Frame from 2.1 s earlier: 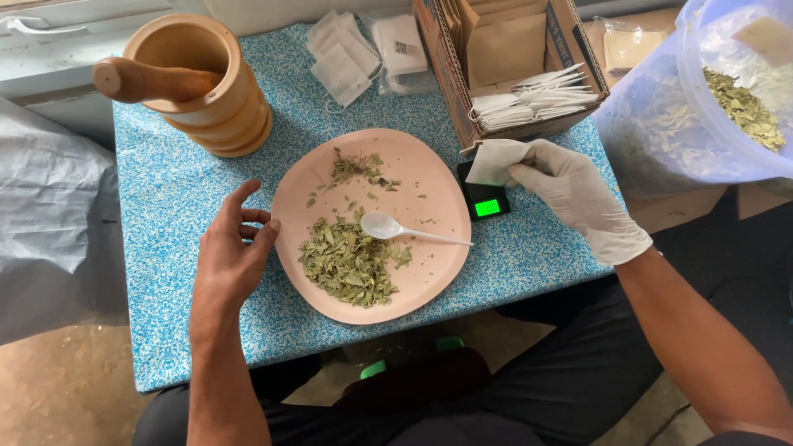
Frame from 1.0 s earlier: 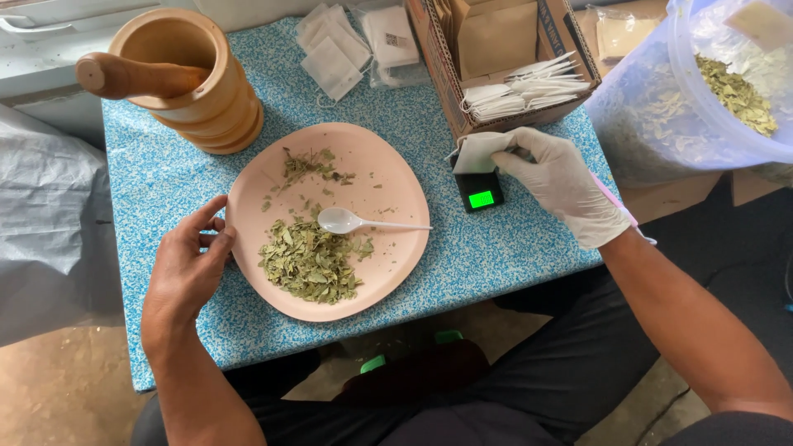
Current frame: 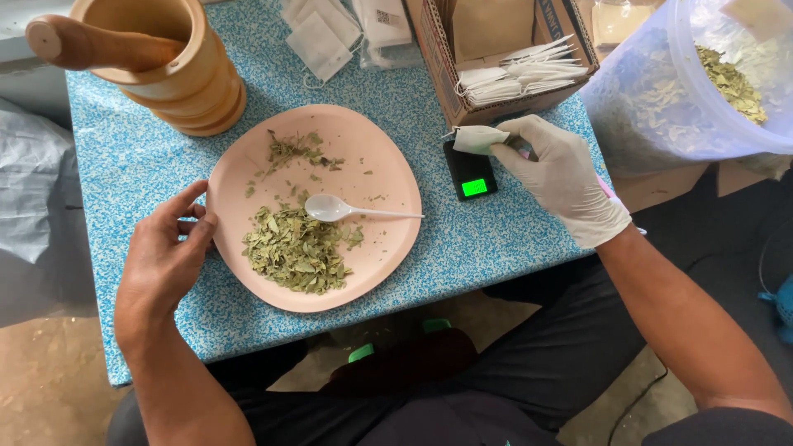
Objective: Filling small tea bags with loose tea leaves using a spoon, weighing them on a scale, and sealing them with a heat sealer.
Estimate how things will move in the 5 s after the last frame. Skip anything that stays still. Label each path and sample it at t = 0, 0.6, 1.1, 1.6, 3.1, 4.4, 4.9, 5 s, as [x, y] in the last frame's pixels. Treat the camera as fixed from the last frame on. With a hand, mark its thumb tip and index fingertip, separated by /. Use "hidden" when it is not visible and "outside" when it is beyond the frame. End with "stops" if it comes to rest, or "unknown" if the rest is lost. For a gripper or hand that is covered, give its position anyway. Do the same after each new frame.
white tea bag: [478, 139] [479, 141] [478, 141] [478, 142] [462, 159] [462, 159] [456, 162] [455, 162]
left hand: [211, 217]/[208, 182] [212, 217]/[207, 182] [211, 217]/[208, 183] [208, 204]/[191, 175] [202, 207]/[182, 176] [159, 194]/[173, 181] stops
right hand: [493, 148]/[493, 131] [495, 149]/[494, 133] [494, 150]/[496, 134] [493, 149]/[494, 134] [588, 109]/[577, 102] [520, 141]/[486, 130] [478, 148]/[469, 140] [475, 154]/[466, 141]

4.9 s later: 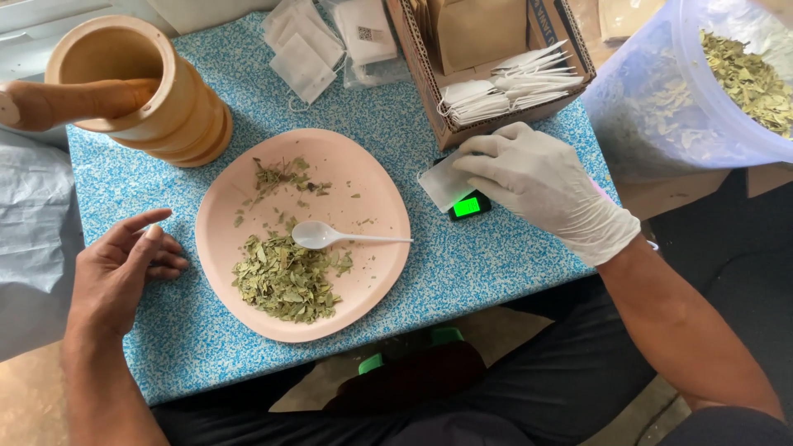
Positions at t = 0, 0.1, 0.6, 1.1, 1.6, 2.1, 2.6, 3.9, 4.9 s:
white tea bag: [447, 182] [447, 181] [454, 174] [454, 174] [451, 175] [451, 175] [436, 188] [267, 282] [273, 292]
left hand: [158, 230]/[168, 213] [157, 229]/[170, 212] [161, 229]/[171, 212] [162, 231]/[171, 212] [161, 231]/[171, 212] [161, 233]/[169, 212] [160, 234]/[171, 214] [250, 284]/[260, 278] [255, 274]/[279, 271]
right hand: [467, 169]/[457, 161] [465, 175]/[455, 162] [479, 157]/[476, 142] [474, 171]/[474, 153] [455, 172]/[457, 159] [456, 170]/[458, 161] [430, 217]/[426, 175] [279, 308]/[255, 251] [282, 300]/[270, 279]

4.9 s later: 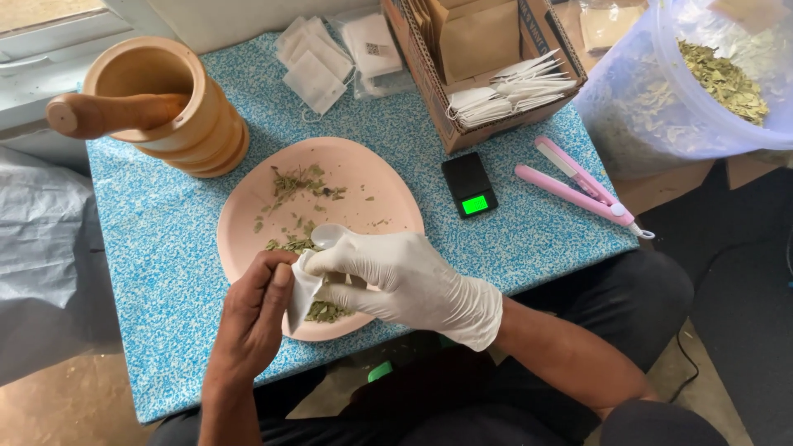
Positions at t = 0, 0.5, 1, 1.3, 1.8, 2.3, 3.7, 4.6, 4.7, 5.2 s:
white tea bag: [301, 289] [286, 271] [188, 250] [197, 247] [208, 250] [229, 260] [275, 273] [203, 259] [211, 259] [250, 276]
white plastic spoon: [332, 235] [347, 238] [355, 239] [361, 215] [341, 238] [357, 202] [307, 225] [368, 251] [357, 253] [382, 215]
left hand: [285, 271]/[306, 270] [304, 286]/[295, 251] [203, 265]/[181, 226] [212, 266]/[194, 225] [221, 268]/[204, 226] [239, 277]/[236, 236] [294, 293]/[288, 235] [234, 273]/[213, 218] [241, 276]/[225, 220] [266, 296]/[277, 234]
right hand: [318, 291]/[308, 270] [319, 278]/[286, 241] [376, 247]/[378, 233] [392, 200]/[380, 194] [372, 213]/[361, 223] [375, 190]/[365, 183] [345, 176]/[331, 191] [379, 227]/[393, 235] [367, 237]/[374, 239] [399, 205]/[389, 198]

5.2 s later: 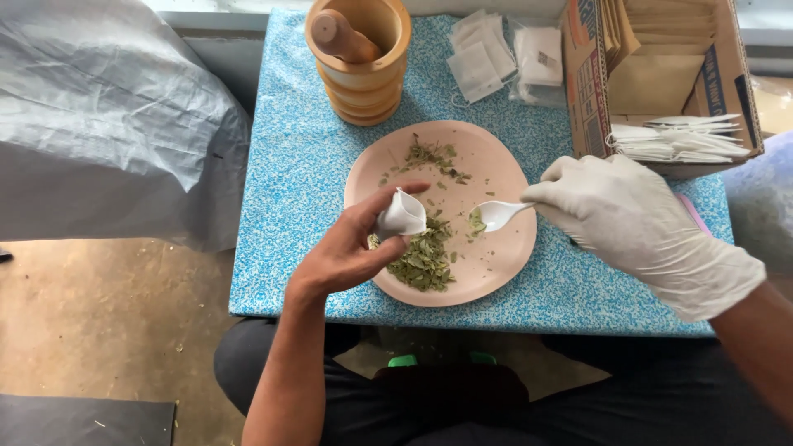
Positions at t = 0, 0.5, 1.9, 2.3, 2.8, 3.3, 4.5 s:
white tea bag: [400, 217] [420, 226] [633, 186] [586, 203] [599, 204] [599, 204] [581, 201]
white plastic spoon: [512, 209] [479, 196] [476, 239] stops
left hand: [405, 240]/[431, 189] [415, 253]/[446, 194] [436, 209]/[363, 122] [389, 186]/[322, 120] [317, 169]/[243, 115] [299, 144]/[308, 159] [293, 149]/[284, 156]
right hand: [537, 205]/[526, 196] [525, 173]/[507, 176] [651, 189]/[656, 194] [575, 225]/[603, 200] outside/[792, 192] outside/[786, 167] [575, 186]/[588, 196]

